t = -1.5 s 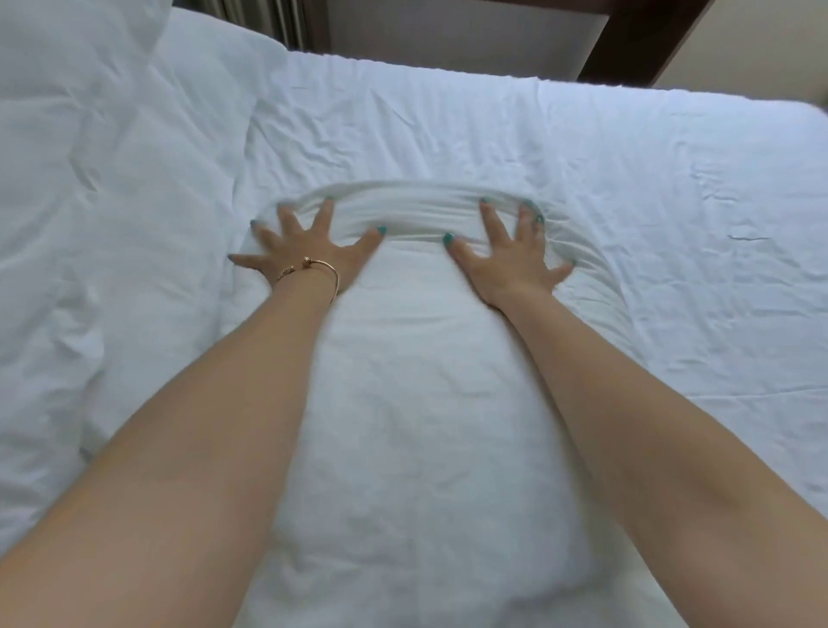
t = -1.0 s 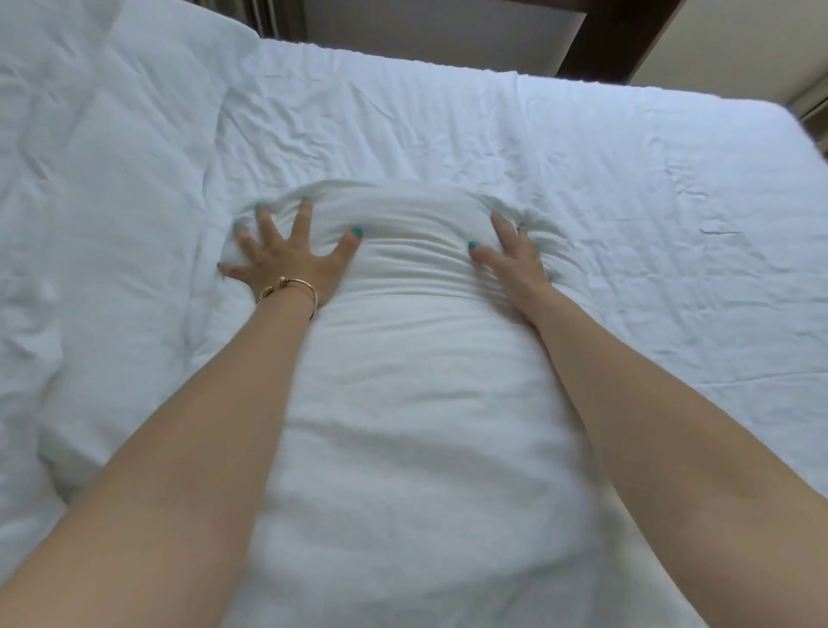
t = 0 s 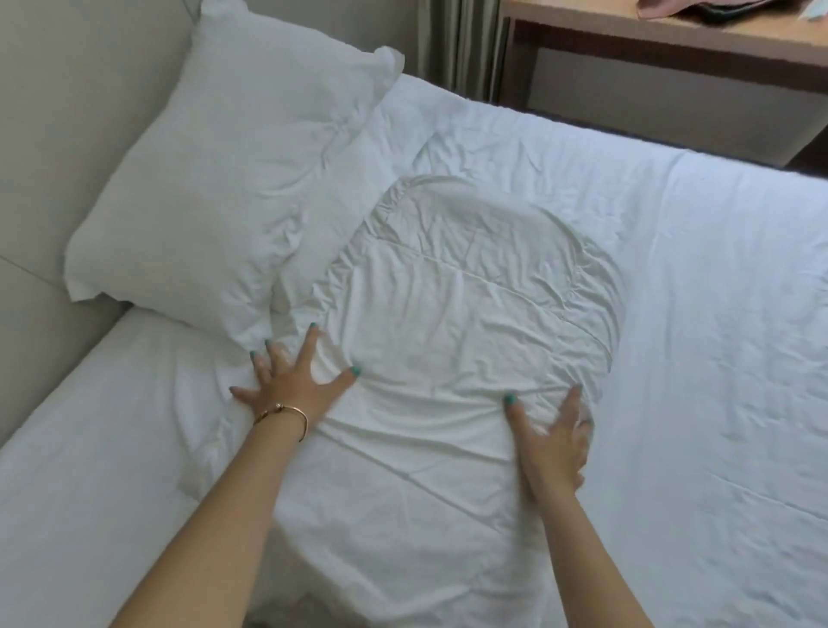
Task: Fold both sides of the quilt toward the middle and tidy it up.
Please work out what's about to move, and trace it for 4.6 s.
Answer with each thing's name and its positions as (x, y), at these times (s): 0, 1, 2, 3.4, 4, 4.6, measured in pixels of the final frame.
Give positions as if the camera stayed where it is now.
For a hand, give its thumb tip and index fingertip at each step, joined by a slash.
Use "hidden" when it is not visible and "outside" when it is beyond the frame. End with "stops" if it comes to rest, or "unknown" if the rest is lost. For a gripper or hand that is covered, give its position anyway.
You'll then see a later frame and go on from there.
white folded quilt: (427, 408) (445, 379) (372, 418) outside outside outside
left hand: (359, 366)/(314, 325) (355, 343)/(338, 282) (241, 369)/(201, 268) outside outside outside
right hand: (505, 396)/(575, 384) (488, 381)/(556, 365) (437, 432)/(477, 391) outside outside outside

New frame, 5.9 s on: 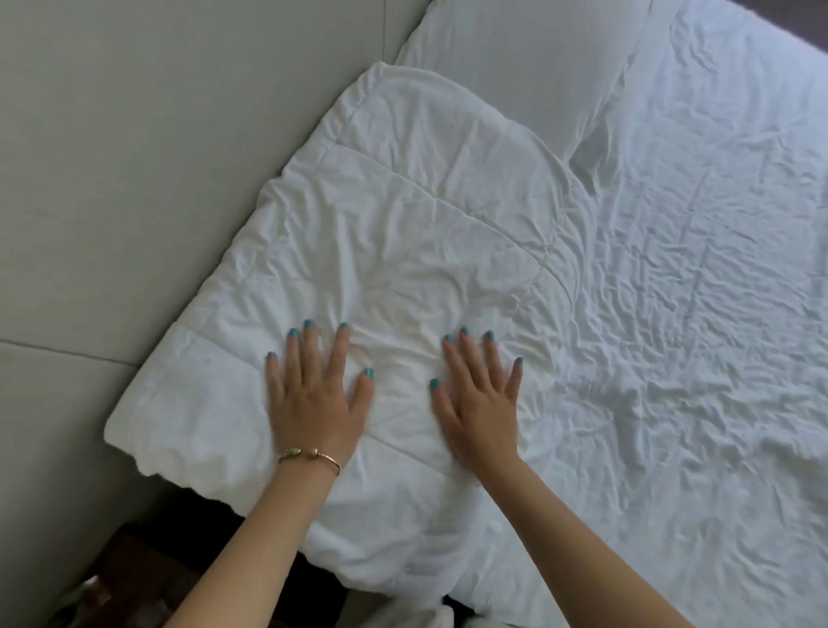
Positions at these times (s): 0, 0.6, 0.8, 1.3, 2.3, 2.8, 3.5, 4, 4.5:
left hand: (366, 373)/(340, 329) (333, 359)/(280, 323) (315, 368)/(250, 343) (331, 246)/(292, 224) (272, 380)/(224, 359) (443, 462)/(411, 432) (460, 406)/(413, 386) (458, 421)/(418, 388) (461, 391)/(433, 346)
right hand: (436, 379)/(448, 334) (391, 375)/(385, 329) (390, 376)/(369, 333) (330, 240)/(301, 215) (420, 330)/(408, 288) (454, 451)/(421, 422) (534, 282)/(531, 250) (495, 407)/(494, 374) (477, 390)/(502, 352)

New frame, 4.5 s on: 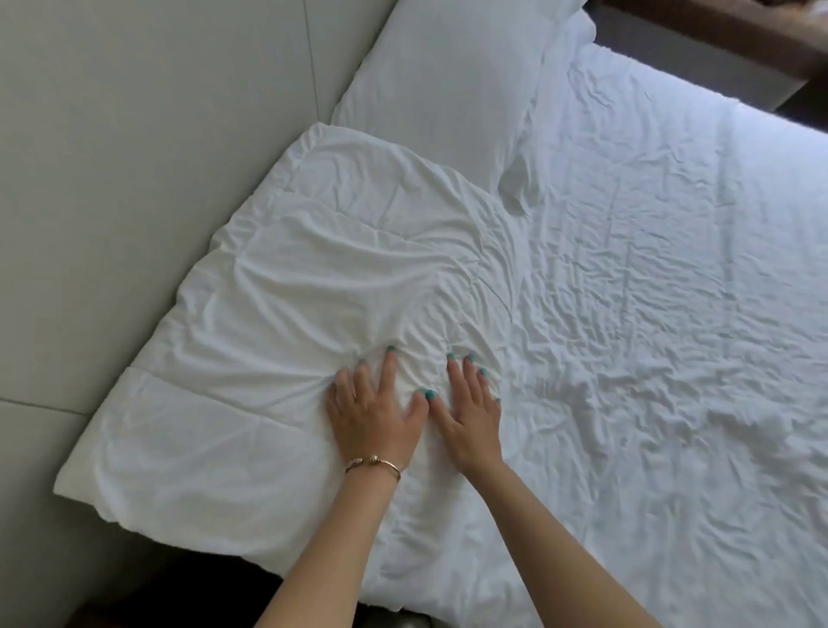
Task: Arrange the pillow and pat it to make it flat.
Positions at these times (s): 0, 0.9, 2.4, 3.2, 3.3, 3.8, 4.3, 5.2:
white pillow: (446, 71) (446, 71) (566, 55) (799, 458) outside (729, 586) (732, 580) (751, 560)
left hand: (416, 395)/(386, 357) (440, 178)/(419, 158) (568, 99)/(548, 59) outside outside outside/(808, 625) outside/(723, 590) (759, 553)/(650, 473)
right hand: (430, 392)/(451, 355) (470, 184)/(470, 164) (653, 53)/outside outside outside outside outside/(812, 591) outside

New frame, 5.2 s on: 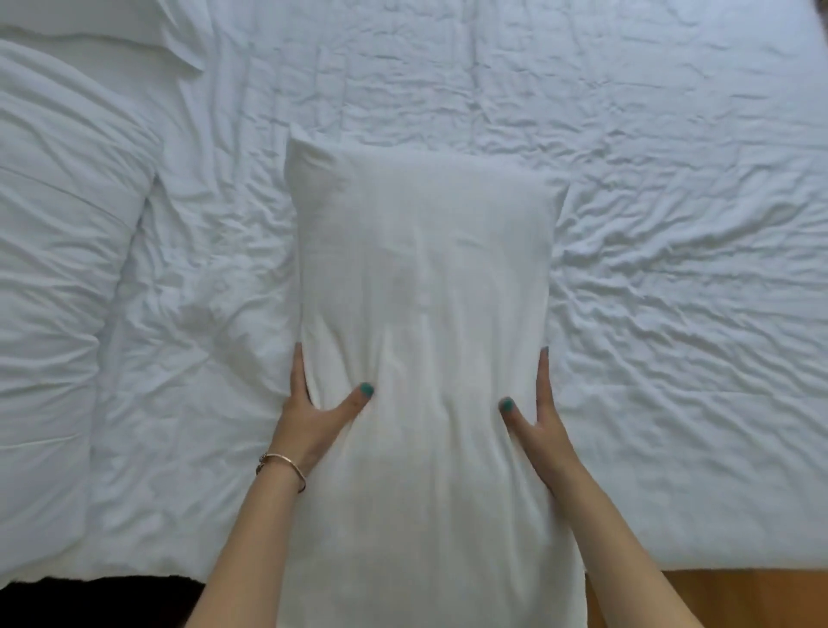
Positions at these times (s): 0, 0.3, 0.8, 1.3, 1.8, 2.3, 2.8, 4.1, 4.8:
white pillow: (427, 395) (430, 385) (223, 275) outside outside outside stops
white pillow: (116, 19) (116, 19) (116, 19) (116, 19) (116, 19) (116, 19) (116, 19) outside (219, 29)
left hand: (370, 388)/(300, 339) (375, 439)/(249, 307) unknown
right hand: (502, 395)/(549, 340) (507, 428)/(571, 308) unknown

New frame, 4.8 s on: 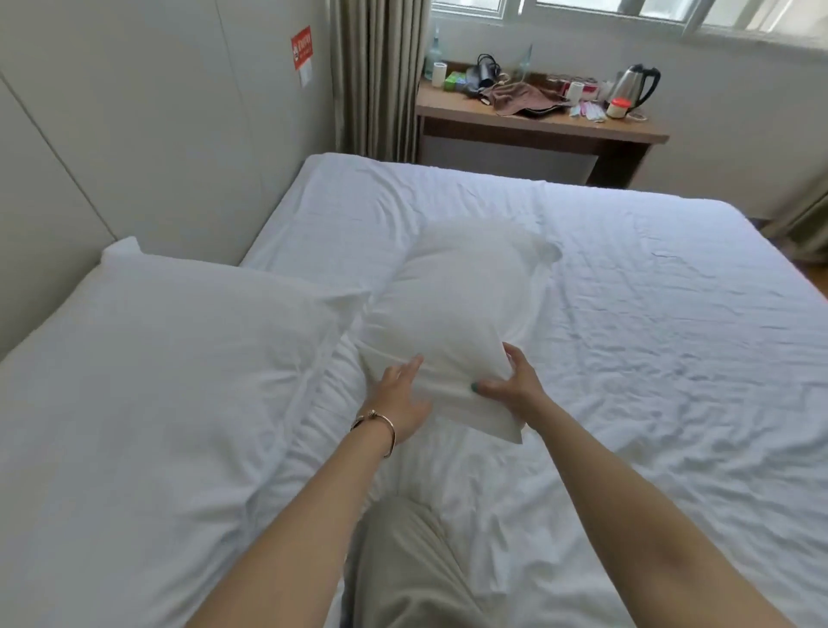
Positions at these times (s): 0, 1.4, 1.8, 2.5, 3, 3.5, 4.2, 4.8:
white pillow: (453, 317) (648, 606) outside outside hidden outside outside outside
left hand: (427, 399)/(421, 353) (608, 627)/(508, 565) outside outside/(621, 556) outside outside outside (13, 445)/outside
right hand: (475, 389)/(494, 348) outside/(725, 593) outside outside (417, 573)/(696, 175) outside outside/(79, 413) (29, 367)/(48, 312)

